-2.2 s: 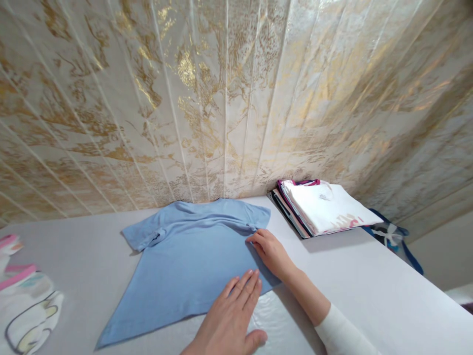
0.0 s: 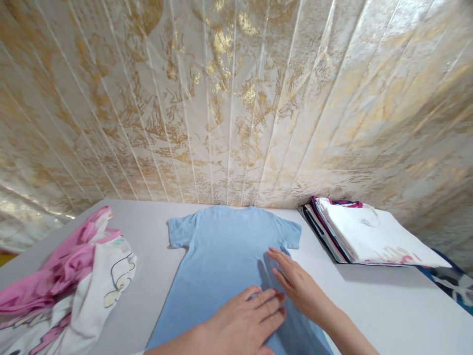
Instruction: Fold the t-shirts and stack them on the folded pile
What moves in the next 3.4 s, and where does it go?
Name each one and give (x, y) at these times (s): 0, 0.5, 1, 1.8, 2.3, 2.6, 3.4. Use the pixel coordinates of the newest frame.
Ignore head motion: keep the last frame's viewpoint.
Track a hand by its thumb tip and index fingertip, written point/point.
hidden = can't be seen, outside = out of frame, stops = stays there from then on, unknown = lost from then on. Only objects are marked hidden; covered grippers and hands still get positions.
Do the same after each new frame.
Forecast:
light blue t-shirt: (233, 271) (228, 270) (227, 270) (230, 268) (225, 269) (226, 263) (227, 263)
left hand: outside/(286, 312) (276, 330)/(288, 317) (256, 302)/(259, 290) (216, 236)/(214, 223) (192, 240)/(193, 227) (209, 229)/(210, 218) (167, 228)/(167, 228)
right hand: (275, 270)/(267, 254) (250, 269)/(244, 246) (235, 235)/(239, 221) unknown

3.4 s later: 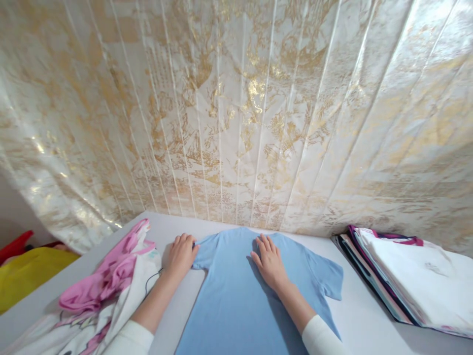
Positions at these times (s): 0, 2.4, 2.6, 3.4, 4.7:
light blue t-shirt: (251, 294) (271, 317) (270, 313) (265, 321) (272, 307)
right hand: (253, 254)/(255, 241) (247, 243)/(241, 234) (237, 234)/(237, 230) (232, 239)/(232, 230) (227, 267)/(219, 254)

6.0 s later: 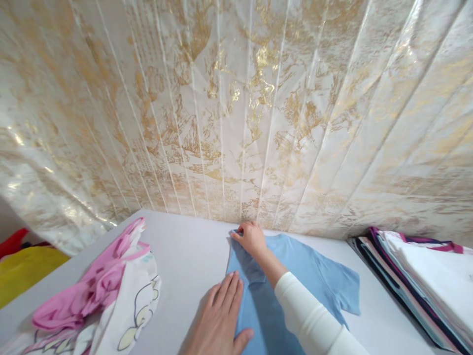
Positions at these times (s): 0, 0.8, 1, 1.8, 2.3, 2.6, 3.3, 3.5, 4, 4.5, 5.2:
light blue t-shirt: (288, 291) (278, 289) (278, 289) (276, 296) (277, 298) (277, 304) (278, 298) (277, 296) (276, 297) (276, 298) (288, 297)
left hand: (249, 329)/(244, 284) (236, 255)/(238, 239) (235, 230)/(233, 224) (236, 241)/(244, 238) (238, 248)/(245, 237) (242, 265)/(244, 249) (242, 245)/(248, 238) (240, 232)/(244, 232) (245, 234)/(243, 228) (240, 232)/(244, 233) (246, 280)/(254, 279)
right hand: (235, 233)/(239, 234) (251, 244)/(251, 241) (254, 243)/(252, 244) (264, 253)/(260, 244) (265, 254)/(267, 240) (268, 270)/(267, 252) (260, 285)/(259, 290) (271, 267)/(265, 261) (273, 252)/(271, 253) unknown

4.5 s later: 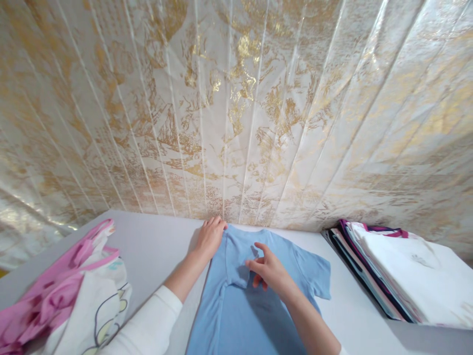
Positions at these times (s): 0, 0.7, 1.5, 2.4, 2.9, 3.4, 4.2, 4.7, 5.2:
light blue t-shirt: (257, 294) (267, 292) (260, 285) (265, 287) (264, 288) (266, 289) (264, 296) (265, 297) (267, 293)
left hand: (222, 230)/(227, 232) (227, 279)/(235, 277) (217, 292)/(234, 287) (220, 299)/(232, 292) (223, 301)/(233, 292) (224, 299)/(233, 290) (209, 290)/(224, 278) (214, 293)/(225, 273) (208, 302)/(226, 284)

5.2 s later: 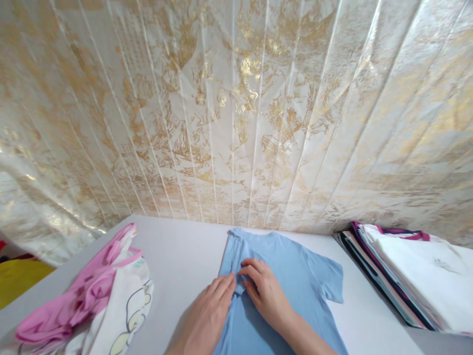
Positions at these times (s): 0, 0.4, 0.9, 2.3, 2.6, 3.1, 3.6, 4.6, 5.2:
light blue t-shirt: (277, 293) (277, 289) (276, 288) (271, 285) (273, 288) stops
left hand: (221, 299)/(238, 283) (218, 302)/(239, 286) (219, 307)/(239, 292) (222, 234)/(224, 238) (223, 229)/(225, 233) (222, 233)/(227, 236) (223, 233)/(225, 237) (229, 235)/(227, 230) (229, 235)/(227, 230)
right hand: (249, 279)/(237, 276) (228, 254)/(232, 236) (224, 248)/(228, 231) (203, 312)/(216, 273) unknown

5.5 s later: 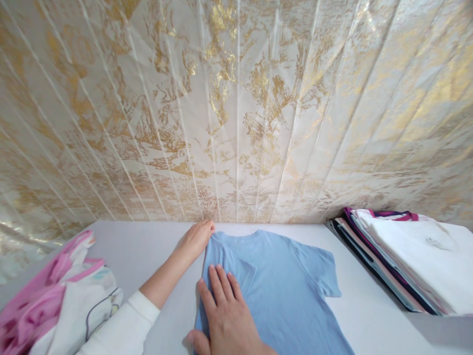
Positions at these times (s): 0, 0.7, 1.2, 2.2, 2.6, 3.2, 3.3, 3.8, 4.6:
light blue t-shirt: (266, 292) (268, 308) (273, 329) outside (269, 337) (271, 332) (272, 332) (277, 335) (277, 334)
left hand: (219, 234)/(217, 227) (213, 230)/(218, 229) (200, 333)/(215, 321) outside/(221, 327) outside/(223, 321) outside/(225, 321) outside/(219, 314) outside/(226, 318) outside/(224, 321)
right hand: (185, 337)/(198, 282) (214, 311)/(201, 280) (227, 309)/(207, 307) (228, 310)/(209, 304) (222, 279)/(205, 269) (216, 274)/(207, 256) (228, 282)/(206, 276) (238, 298)/(223, 312) (223, 304)/(218, 301)

